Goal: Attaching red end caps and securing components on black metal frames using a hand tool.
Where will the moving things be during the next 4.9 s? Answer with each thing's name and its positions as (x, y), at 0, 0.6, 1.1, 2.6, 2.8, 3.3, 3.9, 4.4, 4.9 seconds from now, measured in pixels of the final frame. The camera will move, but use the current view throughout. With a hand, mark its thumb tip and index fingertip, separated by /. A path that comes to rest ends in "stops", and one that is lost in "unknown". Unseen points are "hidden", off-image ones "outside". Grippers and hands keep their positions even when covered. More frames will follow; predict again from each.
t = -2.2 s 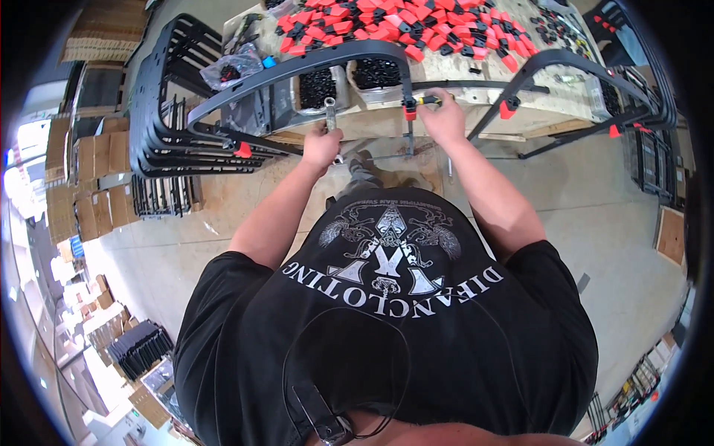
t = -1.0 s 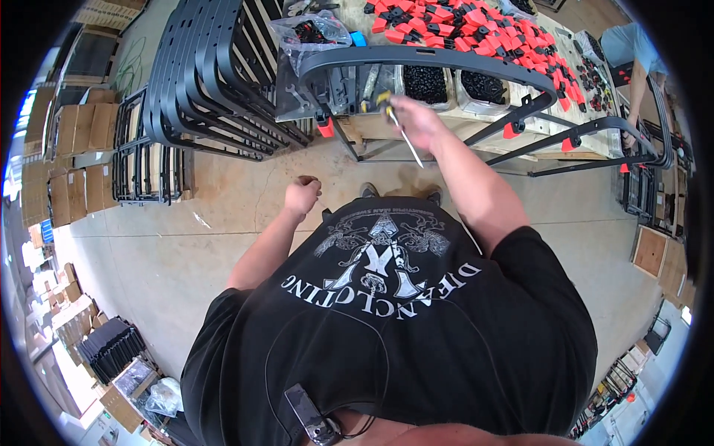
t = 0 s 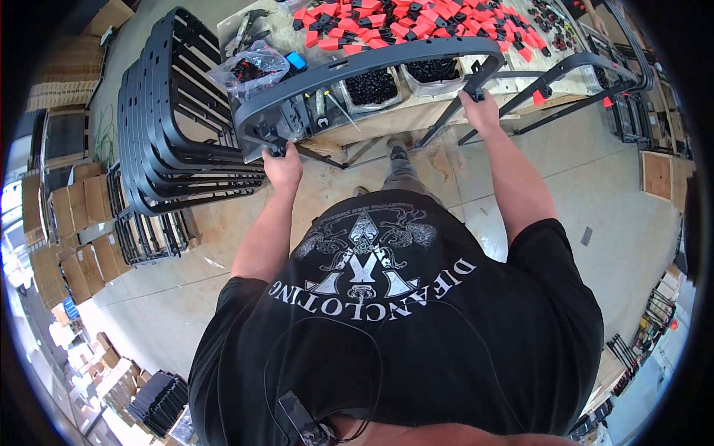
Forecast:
black U-shaped metal frame with red caps: (366, 61) (372, 65) (365, 73) (376, 88) (368, 82) (356, 69) stops
small red and black insert: hidden hidden hidden hidden hidden hidden (272, 68) (261, 52) (330, 59)
left hand: (289, 144)/(276, 150) (295, 151)/(292, 157) (291, 154)/(288, 160) (300, 156)/(292, 146) (304, 156)/(293, 154) (249, 141)/(247, 135) (275, 75)/(274, 65) (264, 58)/(259, 49) (331, 67)/(322, 57)
right hand: (462, 93)/(470, 101) (468, 98)/(467, 104) (474, 96)/(483, 111) (459, 109)/(473, 103) (514, 106)/(513, 94) outside (332, 30)/(335, 23) (335, 26)/(339, 22) (344, 25)/(349, 18)

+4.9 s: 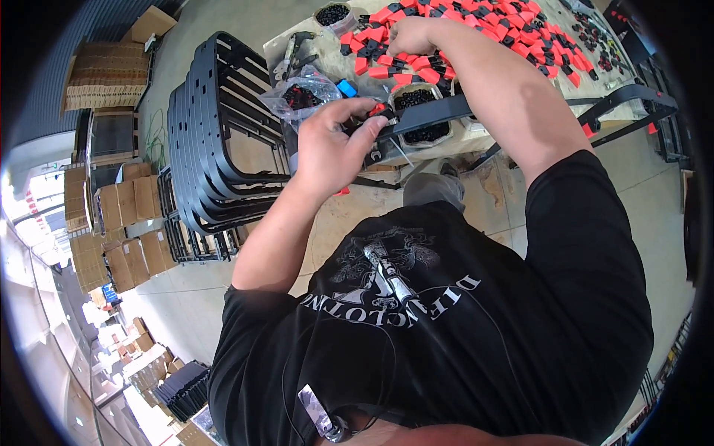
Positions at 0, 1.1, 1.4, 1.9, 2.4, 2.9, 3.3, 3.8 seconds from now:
black U-shaped metal frame with red caps: (411, 117) (411, 117) (411, 117) (456, 108) (408, 118) (410, 117) (410, 118) (410, 162)
small red and black insert: (379, 110) (386, 117) (388, 118) (390, 119) (393, 121) (393, 121) (393, 121) (405, 173)
left hand: (381, 122)/(372, 109) (387, 129)/(377, 96) (459, 114)/(446, 74) (477, 129)/(438, 92) (381, 75)/(382, 71) (393, 117)/(393, 108) (347, 123)/(327, 108) (334, 157)/(327, 161)
right hand: (392, 57)/(396, 48) (387, 53)/(392, 47) (388, 47)/(393, 45) (377, 51)/(381, 45) (386, 50)/(392, 49) (386, 46)/(392, 46) (401, 42)/(405, 41) (401, 105)/(405, 96)

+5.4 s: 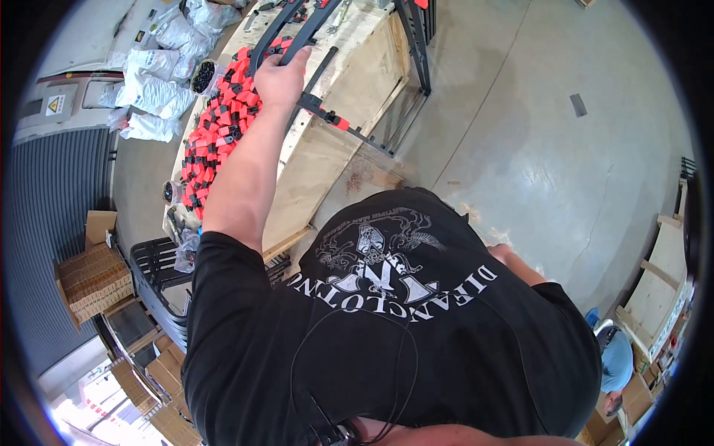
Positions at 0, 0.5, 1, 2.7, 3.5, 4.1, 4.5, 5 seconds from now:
black U-shaped metal frame with red caps: (307, 33) (275, 78) stops
black U-shaped metal frame: hidden hidden (173, 318) (172, 314) (222, 378) (234, 364) (245, 362) (232, 279)
left hand: (310, 51)/(295, 63) (319, 183)/(311, 181) (321, 325)/(327, 328) (190, 340)/(198, 339) (244, 368)/(249, 369) (239, 416)/(240, 419) (236, 412)/(240, 409) (208, 337)/(214, 336)

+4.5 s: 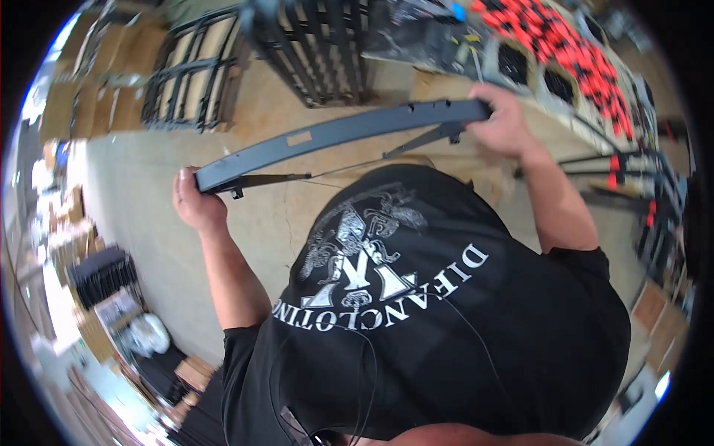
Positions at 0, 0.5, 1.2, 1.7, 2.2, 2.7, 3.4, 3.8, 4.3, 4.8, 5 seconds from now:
black U-shaped metal frame: (340, 130) (495, 88) (505, 30) (525, 44) stops
left hand: (186, 168)/(199, 169) (366, 43)/(371, 55) outside outside (506, 10)/(483, 5) (498, 7)/(479, 5) stops
right hand: (466, 121)/(471, 107) (589, 144)/(594, 138) (587, 85)/(587, 78) (587, 116)/(595, 118) (542, 80)/(543, 76) (542, 79)/(542, 78) (549, 75)/(549, 72) (550, 75)/(550, 71) (543, 82)/(543, 80) (539, 70)/(539, 73) (540, 73)/(540, 74)

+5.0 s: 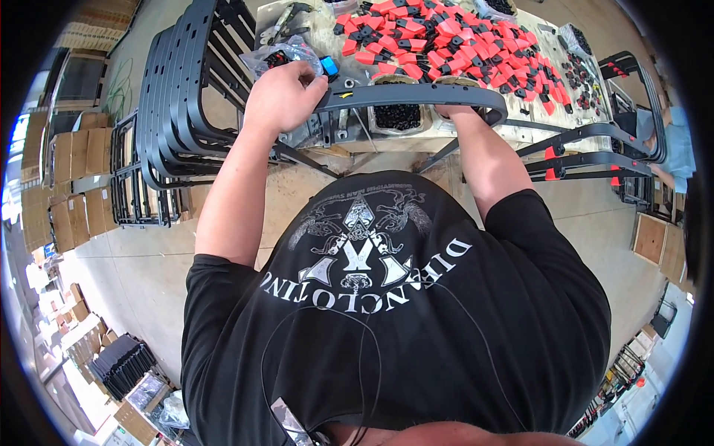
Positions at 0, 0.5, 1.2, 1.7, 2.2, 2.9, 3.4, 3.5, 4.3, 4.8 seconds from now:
handful of black bolts: hidden (431, 115) (475, 186) (488, 192) (463, 162) hidden hidden hidden (480, 217) (484, 209)
red and black end cap: hidden hidden hidden hidden hidden (387, 36) (373, 54) (377, 70) hidden hidden
red and black end cap: hidden hidden hidden hidden hidden hidden (390, 71) (389, 88) (399, 109) (399, 109)
left hand: (323, 82)/(309, 82) (317, 79)/(304, 78) (406, 118)/(403, 101) (394, 103)/(387, 96) (468, 150)/(459, 136) (409, 41)/(384, 29) (389, 55)/(371, 52) (389, 70)/(374, 67) (388, 113)/(386, 89) (385, 99)/(384, 90)
right hand: (435, 91)/(437, 89) (435, 111)/(430, 108) (472, 175)/(465, 174) (488, 183)/(481, 180) (462, 142)/(453, 152) (507, 211)/(505, 225) (506, 211)/(507, 222) (502, 208)/(503, 219) (479, 206)/(477, 210) (486, 199)/(480, 196)

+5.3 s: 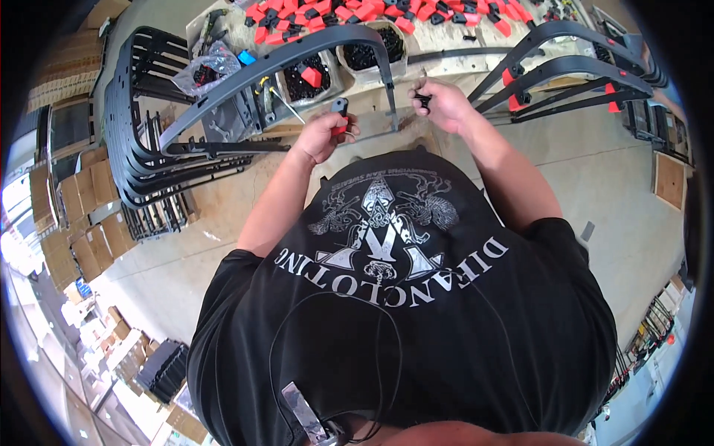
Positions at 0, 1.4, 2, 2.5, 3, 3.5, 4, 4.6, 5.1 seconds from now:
handful of black bolts: (423, 100) hidden hidden hidden hidden (425, 275) (414, 181) (430, 106) (433, 113)
red and black end cap: (339, 120) (331, 187) hidden hidden hidden (410, 246) (384, 143) (395, 119) (379, 118)
black bolt: hidden hidden (382, 199) (382, 199) (384, 219) (416, 256) (401, 155) (417, 94) (422, 104)
left hand: (343, 121)/(348, 118) (344, 180)/(339, 186) (379, 216)/(375, 210) (378, 203)/(375, 198) (381, 215)/(377, 211) (411, 260)/(412, 256) (400, 165)/(399, 158) (399, 117)/(393, 112) (375, 92)/(380, 98)
right hand: (422, 92)/(417, 91) (427, 282)/(425, 285) (393, 304)/(388, 306) (303, 330)/(298, 332) (321, 328)/(316, 328) (432, 268)/(425, 269) (413, 161)/(404, 167) (424, 85)/(419, 102) (425, 95)/(423, 110)

